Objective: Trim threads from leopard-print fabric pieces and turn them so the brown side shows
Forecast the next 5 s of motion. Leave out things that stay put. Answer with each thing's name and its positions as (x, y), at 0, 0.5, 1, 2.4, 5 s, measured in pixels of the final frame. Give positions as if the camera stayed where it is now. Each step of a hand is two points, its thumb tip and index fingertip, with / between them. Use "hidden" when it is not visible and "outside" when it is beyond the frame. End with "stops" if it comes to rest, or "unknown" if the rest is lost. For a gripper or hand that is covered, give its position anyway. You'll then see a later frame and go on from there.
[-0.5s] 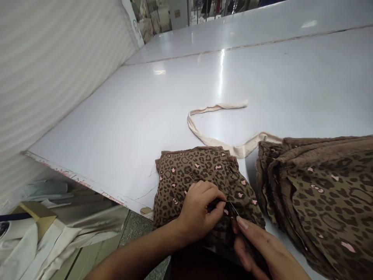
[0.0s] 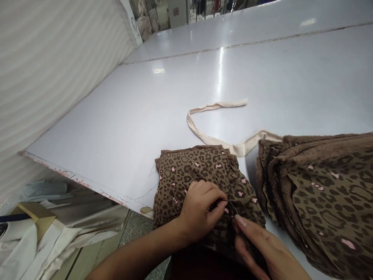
black thread snips: (237, 214) (235, 213) (234, 212) (259, 204) (229, 222)
leopard-print fabric piece: (205, 192) (205, 192) (205, 192) (205, 192) (320, 197)
left hand: (224, 201)/(228, 203) (225, 199)/(228, 201) (224, 202)/(228, 203) (221, 198)/(225, 200) (216, 210)/(218, 211)

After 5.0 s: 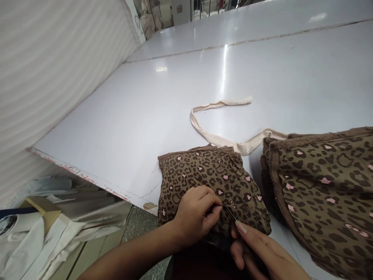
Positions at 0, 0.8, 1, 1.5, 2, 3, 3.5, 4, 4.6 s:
black thread snips: (233, 219) (231, 219) (231, 219) (251, 212) (251, 208) hidden hidden (299, 226) (281, 225)
leopard-print fabric piece: (210, 191) (210, 190) (210, 189) (208, 190) (208, 193) outside (368, 203) (351, 192) (351, 192)
leopard-print fabric piece: hidden hidden hidden hidden hidden (221, 190) (221, 190) (216, 195) (214, 197)
left hand: (219, 207)/(222, 208) (220, 210)/(224, 210) (219, 209)/(222, 209) (216, 205)/(219, 208) (188, 189)/(188, 185) outside (307, 181)/(312, 149) (227, 198)/(226, 199) (244, 222)/(235, 202)
right hand: (232, 218)/(225, 240) (229, 219)/(226, 240) (228, 233)/(238, 257) (232, 204)/(232, 201) (237, 206)/(236, 198) unknown

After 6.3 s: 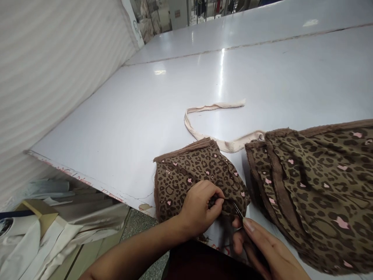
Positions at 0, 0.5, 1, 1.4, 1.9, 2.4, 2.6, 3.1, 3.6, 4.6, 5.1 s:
black thread snips: (241, 216) (241, 216) (237, 211) (238, 210) (240, 211) (239, 211) (239, 211) (239, 210) (252, 202) (314, 97) hidden
leopard-print fabric piece: (199, 183) (200, 182) (200, 181) (200, 180) (201, 179) (201, 179) (201, 179) (201, 179) (198, 180) (241, 142) outside
left hand: (220, 200)/(223, 200) (225, 199)/(227, 201) (225, 201)/(227, 202) (227, 200)/(229, 201) (227, 200)/(230, 201) (228, 201)/(229, 203) (227, 201)/(229, 203) (228, 201)/(230, 204) (225, 198)/(226, 200) (191, 161)/(209, 149) outside
right hand: (241, 217)/(232, 226) (240, 214)/(233, 227) (237, 211)/(232, 225) (237, 210)/(237, 228) (242, 212)/(240, 229) (237, 210)/(239, 231) (239, 211)/(237, 228) (239, 209)/(249, 241) (239, 198)/(240, 194) (271, 130)/(261, 148) unknown

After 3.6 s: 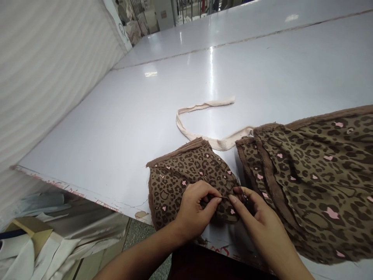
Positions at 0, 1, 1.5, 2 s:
black thread snips: (246, 200) (292, 94) hidden hidden
leopard-print fabric piece: (192, 182) (227, 142) outside (331, 183)
leopard-print fabric piece: hidden (204, 203) (204, 203) (195, 190)
left hand: (219, 199)/(221, 201) (178, 166)/(196, 152) outside (221, 210)/(215, 196)
right hand: (233, 198)/(235, 192) (255, 129)/(247, 147) unknown

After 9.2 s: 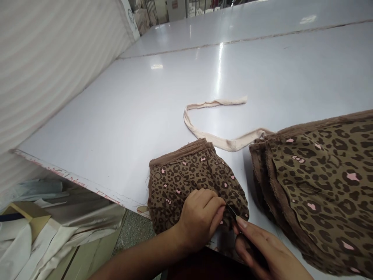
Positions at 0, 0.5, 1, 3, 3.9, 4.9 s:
black thread snips: hidden hidden (276, 216) (260, 219) (256, 199) (234, 208)
leopard-print fabric piece: (196, 185) (196, 185) (197, 185) (324, 184) stops
left hand: (222, 207)/(226, 206) (223, 207)/(226, 208) (221, 203)/(224, 205) (219, 208)/(217, 204) (227, 203)/(227, 181) (219, 195)/(223, 197)

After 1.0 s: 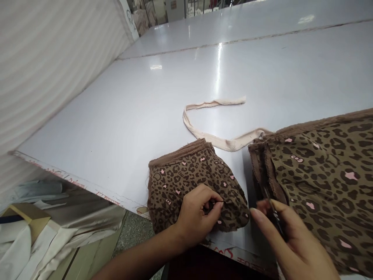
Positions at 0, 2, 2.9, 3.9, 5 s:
black thread snips: (275, 215) (260, 218) (255, 199) (234, 208) (240, 204)
leopard-print fabric piece: (196, 185) (323, 183) stops
left hand: (221, 203)/(224, 205) (218, 208)/(217, 204) (227, 203)/(227, 181) (219, 196)/(223, 197) (226, 192)/(226, 183)
right hand: (245, 211)/(249, 207) (251, 225)/(243, 208) (243, 199)/(244, 187) (235, 211)/(228, 224) (241, 205)/(234, 218)

